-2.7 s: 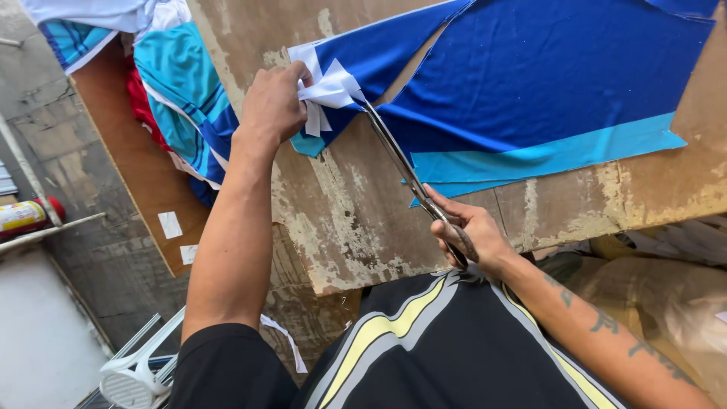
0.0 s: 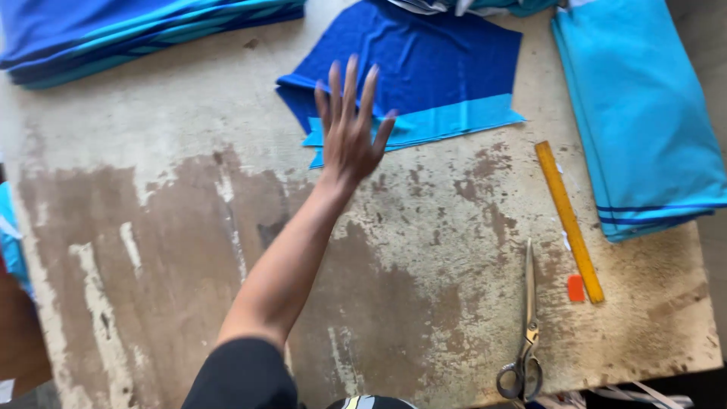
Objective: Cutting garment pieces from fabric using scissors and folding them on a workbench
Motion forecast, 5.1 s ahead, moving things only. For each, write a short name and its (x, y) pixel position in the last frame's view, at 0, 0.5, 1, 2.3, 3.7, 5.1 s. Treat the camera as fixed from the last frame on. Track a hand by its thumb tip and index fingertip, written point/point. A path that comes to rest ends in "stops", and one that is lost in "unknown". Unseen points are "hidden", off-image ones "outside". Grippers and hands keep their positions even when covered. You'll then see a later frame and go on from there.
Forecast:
blue sleeve piece with turquoise cuff: (409, 74) (395, 96) (313, 164) outside (133, 26) (133, 26)
left hand: (399, 122)/(380, 77) (356, 193)/(348, 167) (240, 219)/(228, 212) (69, 16)/outside (290, 226)/(248, 199) (309, 222)/(243, 191)

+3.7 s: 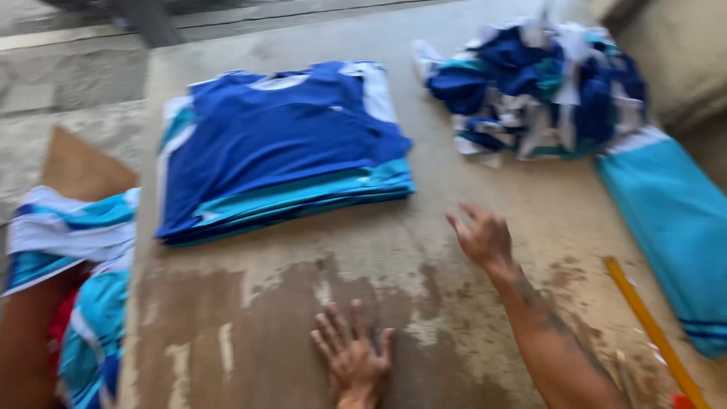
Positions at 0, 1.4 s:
left hand: (388, 332)/(354, 303) (430, 330)/(370, 298)

